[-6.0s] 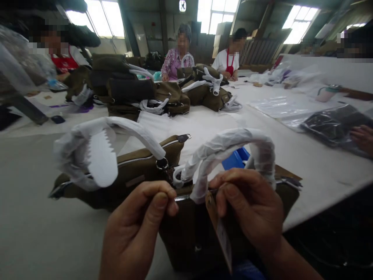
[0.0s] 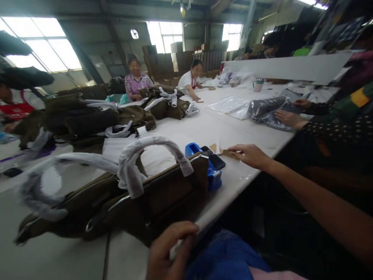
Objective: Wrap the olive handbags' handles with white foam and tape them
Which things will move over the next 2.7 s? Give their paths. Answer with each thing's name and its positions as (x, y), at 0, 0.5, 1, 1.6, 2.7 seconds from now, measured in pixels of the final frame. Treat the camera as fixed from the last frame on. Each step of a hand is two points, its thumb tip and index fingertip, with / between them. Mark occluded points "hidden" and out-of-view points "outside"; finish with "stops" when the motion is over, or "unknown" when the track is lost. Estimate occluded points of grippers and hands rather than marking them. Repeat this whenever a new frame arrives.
brown hang tag with white label: (231, 155) (225, 151) (221, 155) hidden hidden
right hand: (230, 153)/(224, 152) (227, 152)/(225, 148) (223, 154)/(224, 152) (236, 142)/(238, 141) (232, 203)/(221, 191)

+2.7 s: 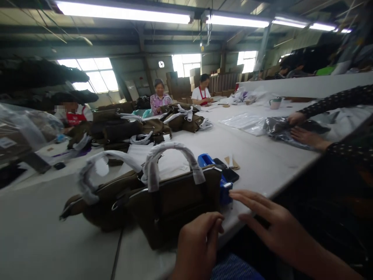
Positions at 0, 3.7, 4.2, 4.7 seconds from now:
olive handbag with wrapped handles: (174, 206) hidden hidden (249, 140)
brown hang tag with white label: hidden hidden (270, 183) (227, 189)
right hand: (242, 211)/(231, 197) (238, 178)/(236, 192) (285, 156)/(274, 167) (252, 162)/(242, 168)

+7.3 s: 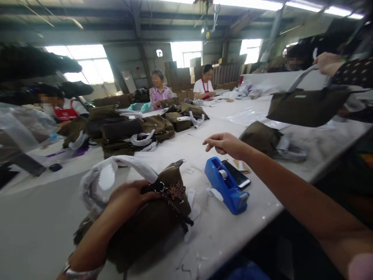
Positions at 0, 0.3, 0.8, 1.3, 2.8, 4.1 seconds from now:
olive handbag with flower charm: (143, 218) (158, 210) (166, 199) (162, 208) (162, 200) (162, 203)
brown hang tag with white label: hidden (258, 167) (253, 170) (248, 173) stops
left hand: (158, 192)/(151, 194) (162, 197)/(166, 192) (163, 190)/(167, 178) (161, 205)/(159, 198) (175, 203)/(171, 198) (176, 209)/(168, 202)
right hand: (205, 142)/(204, 146) (232, 148)/(232, 152) (220, 168)/(216, 158) (186, 193)/(196, 165) (203, 223)/(201, 225) (206, 199)/(201, 195)

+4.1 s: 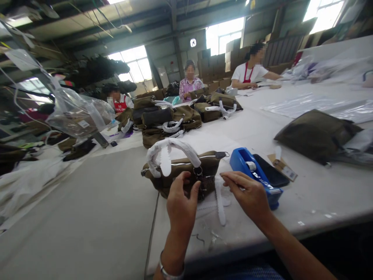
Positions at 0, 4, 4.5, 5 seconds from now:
olive handbag with flower charm: (184, 177) (184, 195) (178, 196) (174, 193)
left hand: (195, 182)/(189, 174) (164, 176)/(178, 169) (171, 174)/(174, 171) (183, 249)/(186, 234)

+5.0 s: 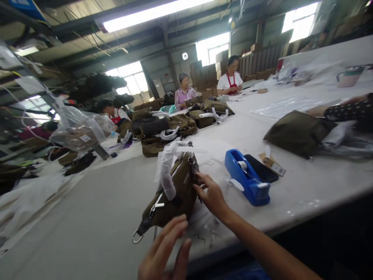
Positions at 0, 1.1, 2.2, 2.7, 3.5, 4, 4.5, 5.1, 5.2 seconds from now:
olive handbag with flower charm: (174, 194) (171, 183) hidden (162, 180) (167, 184) stops
white foam sheet: hidden (200, 148) (199, 147) (220, 129) (213, 217) (195, 205) (190, 205) stops
left hand: (182, 239)/(184, 226) (177, 192)/(173, 187) unknown
right hand: (197, 184)/(194, 173) (189, 192)/(188, 190) (206, 148)/(208, 145) (233, 124)/(233, 125) (216, 197)/(214, 195) (199, 191)/(195, 187) (188, 191)/(187, 188) (187, 189)/(187, 185) (190, 188)/(189, 185)

